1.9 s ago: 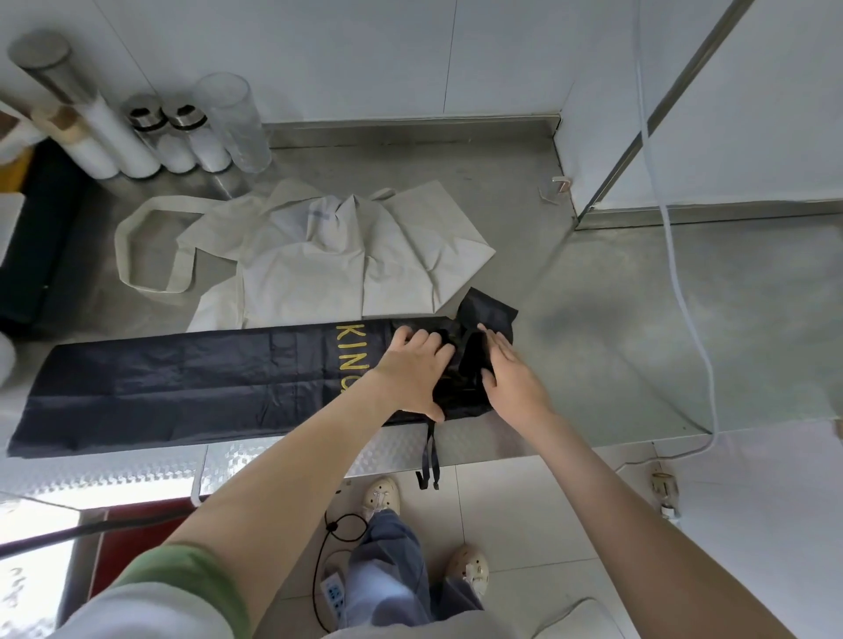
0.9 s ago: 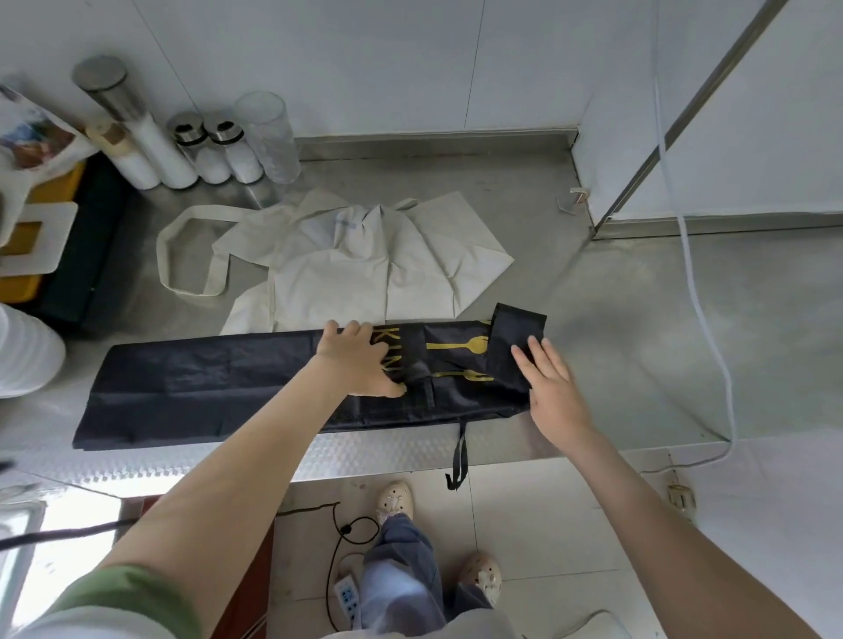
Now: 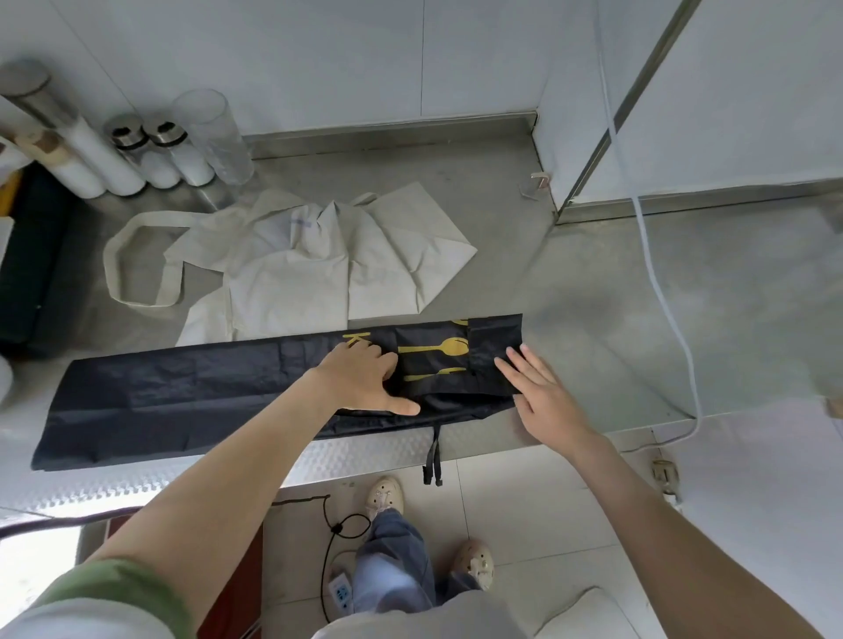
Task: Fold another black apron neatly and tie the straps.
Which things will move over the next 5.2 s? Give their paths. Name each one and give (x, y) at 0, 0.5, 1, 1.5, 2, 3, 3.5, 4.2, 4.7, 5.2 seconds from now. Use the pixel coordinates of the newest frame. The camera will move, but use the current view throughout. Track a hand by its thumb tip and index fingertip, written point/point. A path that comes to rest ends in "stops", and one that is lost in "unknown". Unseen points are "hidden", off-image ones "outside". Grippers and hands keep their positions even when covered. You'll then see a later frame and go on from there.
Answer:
black apron with gold print: (279, 382) (288, 386) (290, 380) (317, 382) (314, 386) (293, 384) (293, 386) (299, 381) (322, 384) (304, 388)
left hand: (415, 401)/(380, 382) (493, 356)/(520, 328) (481, 398)/(494, 335) (465, 384)/(490, 355) (452, 386)/(466, 342) (385, 380)/(421, 349) (403, 394)/(418, 354) (349, 373)/(366, 343) (470, 368)/(470, 351) (436, 345)/(440, 348)
right hand: (519, 388)/(496, 356) (512, 374)/(521, 358) (510, 364)/(519, 371) (535, 344)/(517, 334) (534, 352)/(525, 350) (511, 392)/(498, 336) (462, 371)/(463, 347) (509, 362)/(514, 359) (505, 353)/(513, 345) (447, 384)/(452, 337)

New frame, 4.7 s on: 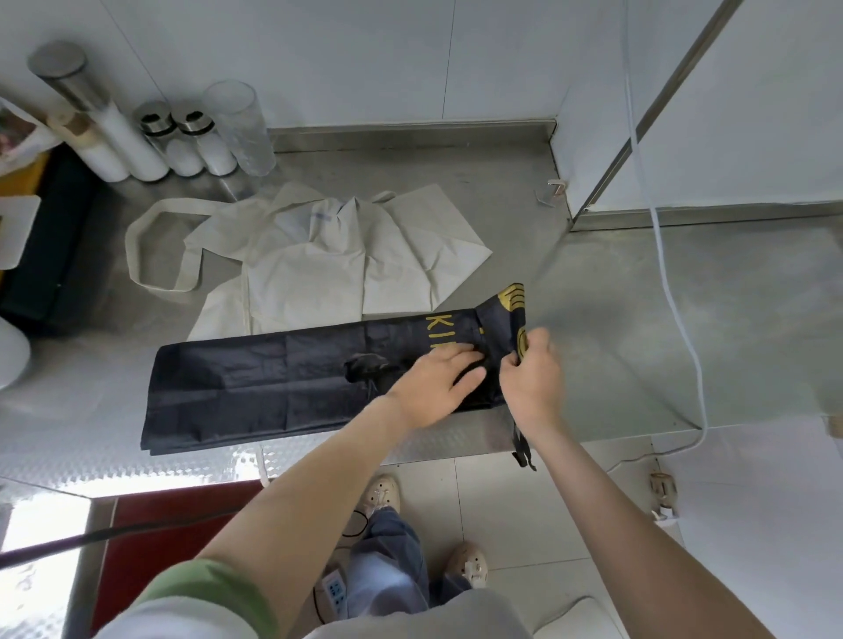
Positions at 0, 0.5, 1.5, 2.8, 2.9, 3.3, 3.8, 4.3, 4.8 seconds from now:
black apron with gold print: (336, 375) (318, 379) (341, 367) (378, 368) (374, 364) (377, 349) (382, 384) stops
left hand: (483, 367)/(482, 350) (448, 343)/(452, 346) (451, 357)/(428, 337) (434, 361)/(465, 329) (417, 365)/(442, 335) (440, 370)/(420, 379) (420, 360)/(425, 355) (413, 326)/(425, 319) (381, 328)/(378, 327)
right hand: (517, 354)/(525, 346) (458, 382)/(465, 335) (547, 359)/(605, 332) (553, 361)/(561, 328) (555, 362)/(561, 329) (544, 362)/(546, 318) (454, 354)/(450, 325) (430, 314)/(428, 294) (445, 314)/(441, 311)

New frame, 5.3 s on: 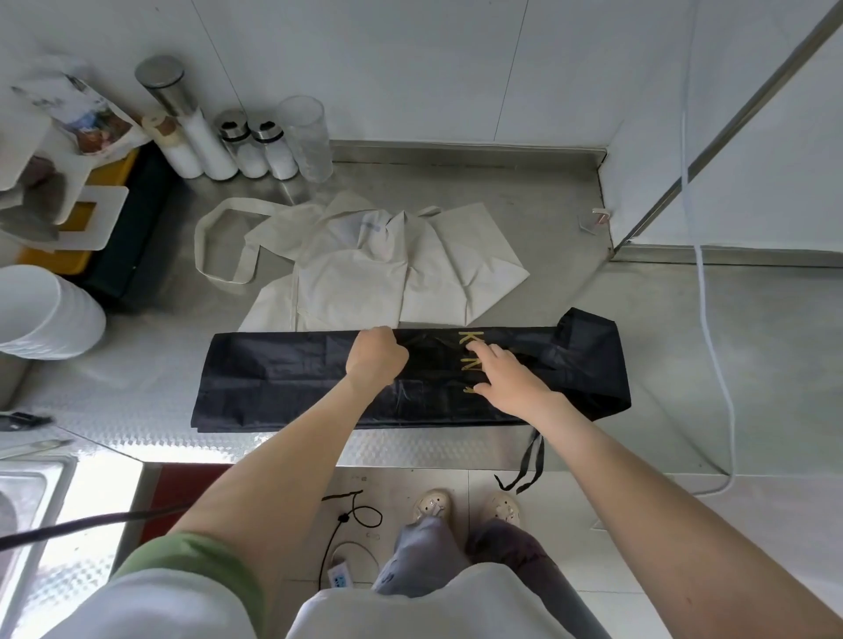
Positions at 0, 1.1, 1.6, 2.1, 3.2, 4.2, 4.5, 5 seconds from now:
black apron with gold print: (419, 382) (426, 378) (398, 374) (394, 377) (392, 380) (372, 377) stops
left hand: (384, 356)/(391, 362) (417, 355)/(405, 326) (537, 367)/(527, 334) (579, 349)/(564, 362) (544, 348)/(537, 360) (513, 361)/(482, 339) (533, 370)/(535, 338) (522, 401)/(520, 350)
right hand: (476, 382)/(467, 343) (524, 358)/(529, 320) (574, 389)/(607, 339) (611, 379)/(610, 358) (558, 378)/(560, 381) (552, 408)/(537, 351) (539, 425)/(528, 368) (538, 390)/(554, 395)

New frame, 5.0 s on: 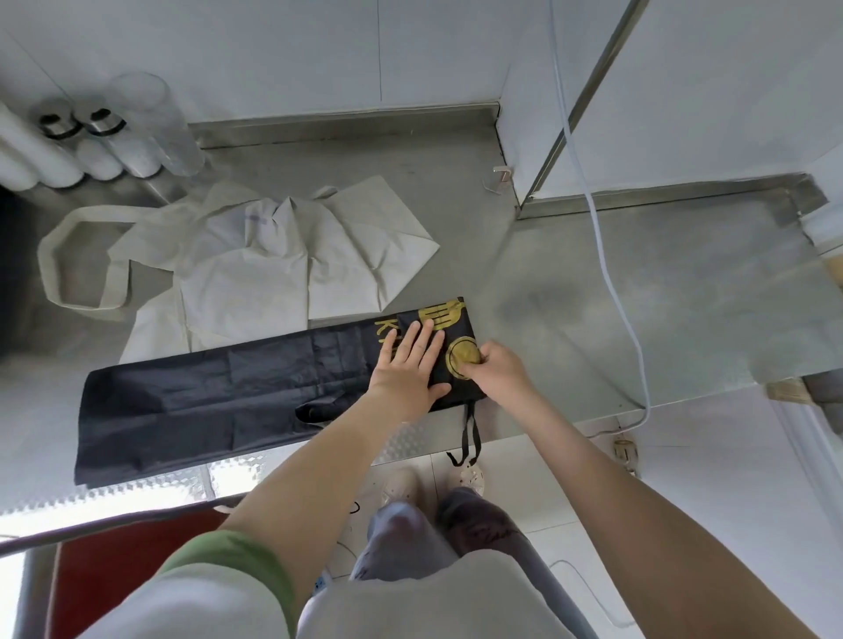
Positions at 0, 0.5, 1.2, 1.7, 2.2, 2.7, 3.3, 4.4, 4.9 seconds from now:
black apron with gold print: (279, 389) (258, 396) (249, 396) (245, 389) (234, 397) (248, 394) (258, 385) (278, 394) (282, 380)
left hand: (448, 377)/(438, 326) (416, 325)/(415, 335) (367, 344)/(371, 346) (330, 420)/(318, 381) (294, 397)/(301, 358) (354, 393)/(340, 348) (361, 314)/(361, 327) (304, 351)/(300, 373) (324, 343)/(293, 335)
right hand: (461, 363)/(476, 366) (387, 373)/(394, 379) (368, 377)/(382, 329) (364, 374)/(380, 330) (362, 374)/(379, 329) (380, 355)/(388, 358) (360, 347)/(347, 353) (348, 367)/(368, 356) (348, 341)/(337, 338)

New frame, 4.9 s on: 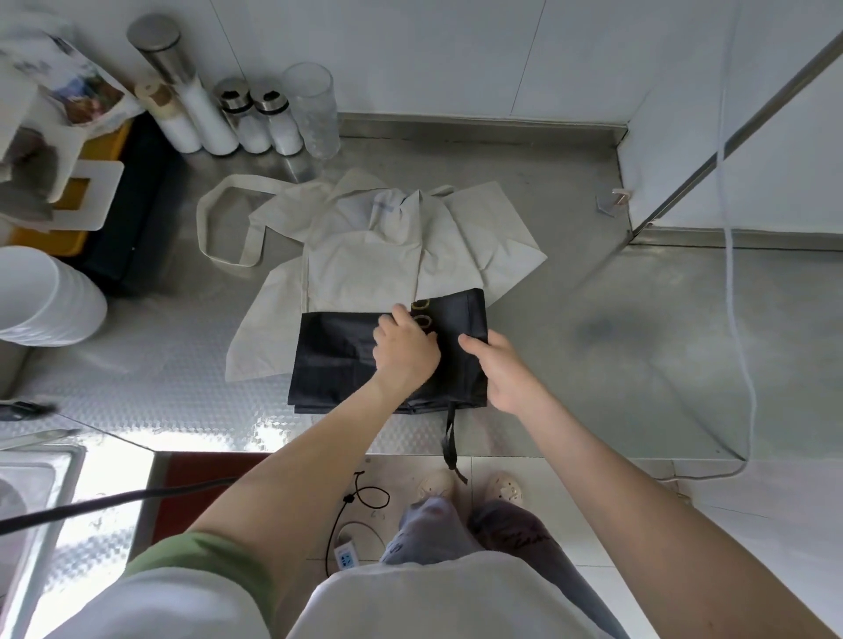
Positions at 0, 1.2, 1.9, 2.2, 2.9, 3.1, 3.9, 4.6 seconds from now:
black apron with gold print: (389, 358) (477, 306) (513, 269) (533, 250) (601, 230) (586, 230) (613, 268) (609, 260)
left hand: (432, 331)/(403, 318) (466, 283)/(441, 305) (498, 249)/(501, 256) (506, 193)/(534, 231) (593, 159)/(609, 195) (580, 160)/(602, 196) (637, 182)/(597, 190) (615, 152)/(586, 173)
right hand: (458, 333)/(447, 329) (493, 315)/(482, 293) (522, 266)/(530, 234) (561, 214)/(597, 179) (731, 88)/(651, 132) (695, 109)/(660, 136) (622, 215)/(610, 204) (652, 228)/(625, 223)

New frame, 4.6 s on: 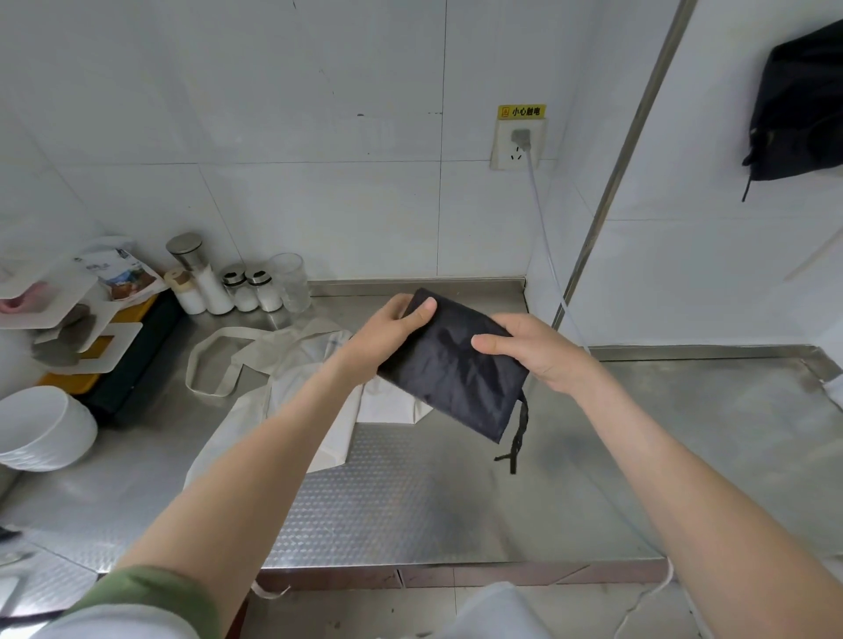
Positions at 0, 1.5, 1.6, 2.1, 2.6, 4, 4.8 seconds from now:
black apron with gold print: (453, 364) (454, 326) (456, 323) (451, 337) (443, 358) (450, 395) (450, 335)
left hand: (437, 297)/(434, 310) (419, 292)/(432, 308) (440, 284)/(453, 300) (452, 361)/(465, 338) (453, 369)/(459, 354) (452, 327)/(453, 338) (429, 306)/(444, 321)
right hand: (469, 340)/(459, 339) (460, 307)/(453, 298) (460, 302)/(452, 294) (460, 305)/(453, 306) (467, 324)/(463, 343) (444, 369)/(441, 374) (474, 327)/(467, 325)

